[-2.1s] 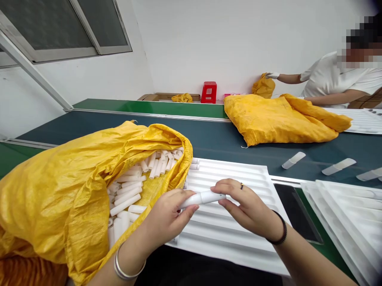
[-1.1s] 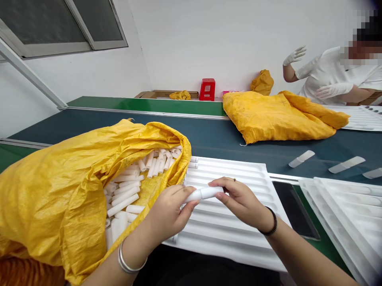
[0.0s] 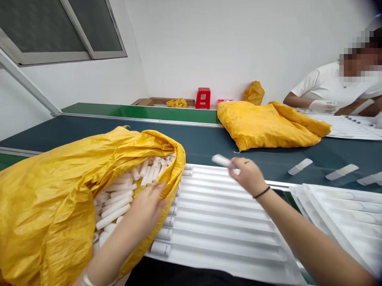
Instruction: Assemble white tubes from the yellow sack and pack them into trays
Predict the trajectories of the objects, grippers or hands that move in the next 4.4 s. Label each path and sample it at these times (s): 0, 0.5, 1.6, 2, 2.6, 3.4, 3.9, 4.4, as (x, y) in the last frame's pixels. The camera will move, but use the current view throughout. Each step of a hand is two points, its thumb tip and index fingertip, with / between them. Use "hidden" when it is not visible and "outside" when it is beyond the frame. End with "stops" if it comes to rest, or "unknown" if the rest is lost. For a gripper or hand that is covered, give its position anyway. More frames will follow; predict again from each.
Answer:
white tube: (224, 163) hidden (273, 167) stops
white tube: hidden (126, 197) (177, 206) (182, 209) (266, 164) (267, 173) stops
white tube: hidden hidden hidden hidden (122, 198) (167, 193) (183, 201) (189, 203)
short white cap: hidden hidden hidden hidden hidden (190, 185) (199, 196) (201, 200)
left hand: (161, 203)/(162, 187) (132, 198)/(135, 195) (185, 209)/(189, 202) (190, 218)/(188, 187) (124, 208)/(128, 208) (162, 199)/(165, 190) (180, 211)/(184, 198) (182, 212)/(188, 197)

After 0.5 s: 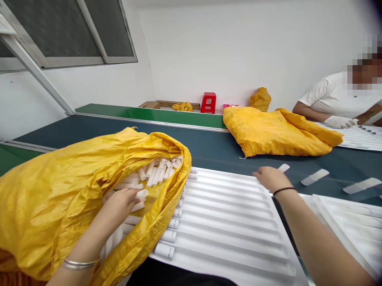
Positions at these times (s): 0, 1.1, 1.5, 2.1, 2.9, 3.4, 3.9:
white tube: (138, 195) (190, 207) (194, 210) (274, 171) (281, 180) stops
white tube: hidden hidden hidden (130, 196) (175, 195) (191, 204) (197, 206)
short white cap: hidden hidden hidden hidden (197, 188) (208, 199) (209, 203)
left hand: (140, 198)/(142, 195) (193, 211)/(197, 204) (198, 220)/(196, 190) (131, 207)/(134, 207) (170, 200)/(173, 192) (188, 213)/(192, 200) (190, 214)/(196, 199)

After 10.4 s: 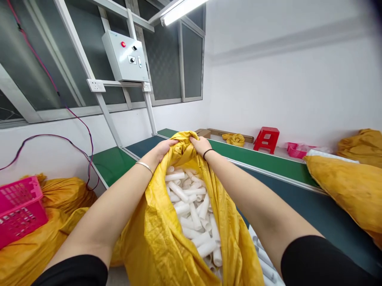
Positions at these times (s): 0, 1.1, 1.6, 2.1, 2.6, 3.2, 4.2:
yellow sack of white tubes: (188, 218) (187, 223) (170, 189) (185, 209) (188, 195) (192, 207) (193, 225)
left hand: (182, 145)/(186, 146) (187, 149)/(183, 149) (154, 129)/(155, 124) (181, 148)/(179, 142) (178, 126)/(174, 120) (181, 158)/(178, 147) (219, 223)/(222, 220)

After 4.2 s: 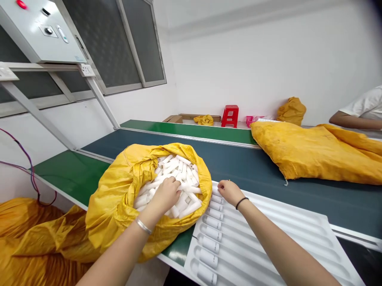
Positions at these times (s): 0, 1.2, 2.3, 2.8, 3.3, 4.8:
white tube: (182, 188) hidden (366, 192) outside stops
white tube: hidden hidden (236, 197) (218, 190) (228, 203) (365, 221)
short white cap: (217, 189) (269, 207) hidden outside stops
short white cap: (216, 199) (216, 199) (216, 199) (216, 199) (224, 194) (296, 217)
left hand: (178, 190)/(181, 187) (242, 210)/(228, 204) (212, 197)/(208, 185) (201, 191)/(201, 189) (204, 200)/(205, 192) (257, 223)/(259, 205)
right hand: (218, 187)/(218, 188) (277, 213)/(267, 201) (332, 192)/(335, 194) (255, 195)/(250, 196) (224, 197)/(225, 193) (284, 223)/(274, 208)

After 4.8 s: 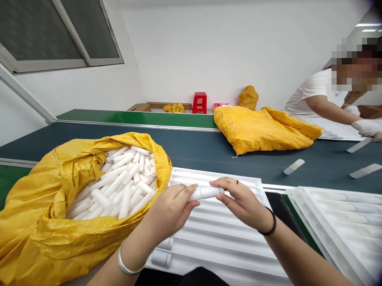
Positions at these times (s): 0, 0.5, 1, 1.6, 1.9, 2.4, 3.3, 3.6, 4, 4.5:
white tube: hidden (257, 143) (288, 153) (281, 168) stops
white tube: hidden hidden (151, 175) (158, 181) (160, 183) (185, 194) (260, 168) (276, 162) stops
white tube: hidden hidden hidden hidden hidden hidden hidden (123, 200) (106, 206) (151, 210)
short white cap: (213, 191) (257, 150) (264, 159) (275, 173) stops
short white cap: hidden hidden hidden (175, 189) (187, 179) (200, 190) (258, 171) (271, 167) stops
short white cap: (173, 199) (173, 199) (173, 199) (173, 199) (173, 199) (173, 199) (173, 199) (173, 199) (176, 193) (185, 197)
left hand: (197, 203)/(199, 186) (167, 186)/(171, 178) (148, 177)/(150, 173) (158, 184)/(157, 177) (157, 182)/(152, 176) (189, 200)/(191, 195) (127, 192)/(121, 194) (133, 204)/(131, 198) (143, 198)/(137, 191) (178, 205)/(180, 200)
right hand: (218, 197)/(210, 186) (240, 158)/(239, 162) (248, 162)/(248, 166) (173, 191)/(176, 188) (190, 179)/(184, 177) (205, 193)/(197, 184) unknown

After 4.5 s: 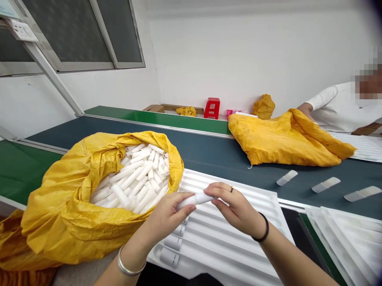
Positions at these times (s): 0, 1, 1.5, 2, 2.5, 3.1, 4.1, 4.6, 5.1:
white tube: (191, 201) (261, 179) (303, 163) (297, 173) stops
white tube: hidden hidden hidden (173, 174) (172, 183) hidden (263, 173) (276, 177) (276, 177)
white tube: hidden hidden hidden hidden hidden hidden (134, 184) (165, 193) (186, 197)
short white cap: (205, 197) hidden hidden (293, 179) stops
short white cap: hidden hidden hidden (185, 201) (200, 188) (215, 197) (258, 177) (270, 182) (270, 182)
short white cap: (179, 217) (179, 217) (179, 217) (179, 217) (179, 217) (179, 217) (179, 217) (184, 213) (199, 193)
right hand: (216, 201)/(204, 192) (224, 191)/(225, 185) (268, 168)/(272, 168) (180, 209)/(180, 202) (193, 192)/(190, 187) (216, 200)/(208, 190) (237, 175)/(248, 186) (188, 217)/(186, 211) (208, 199)/(198, 191)

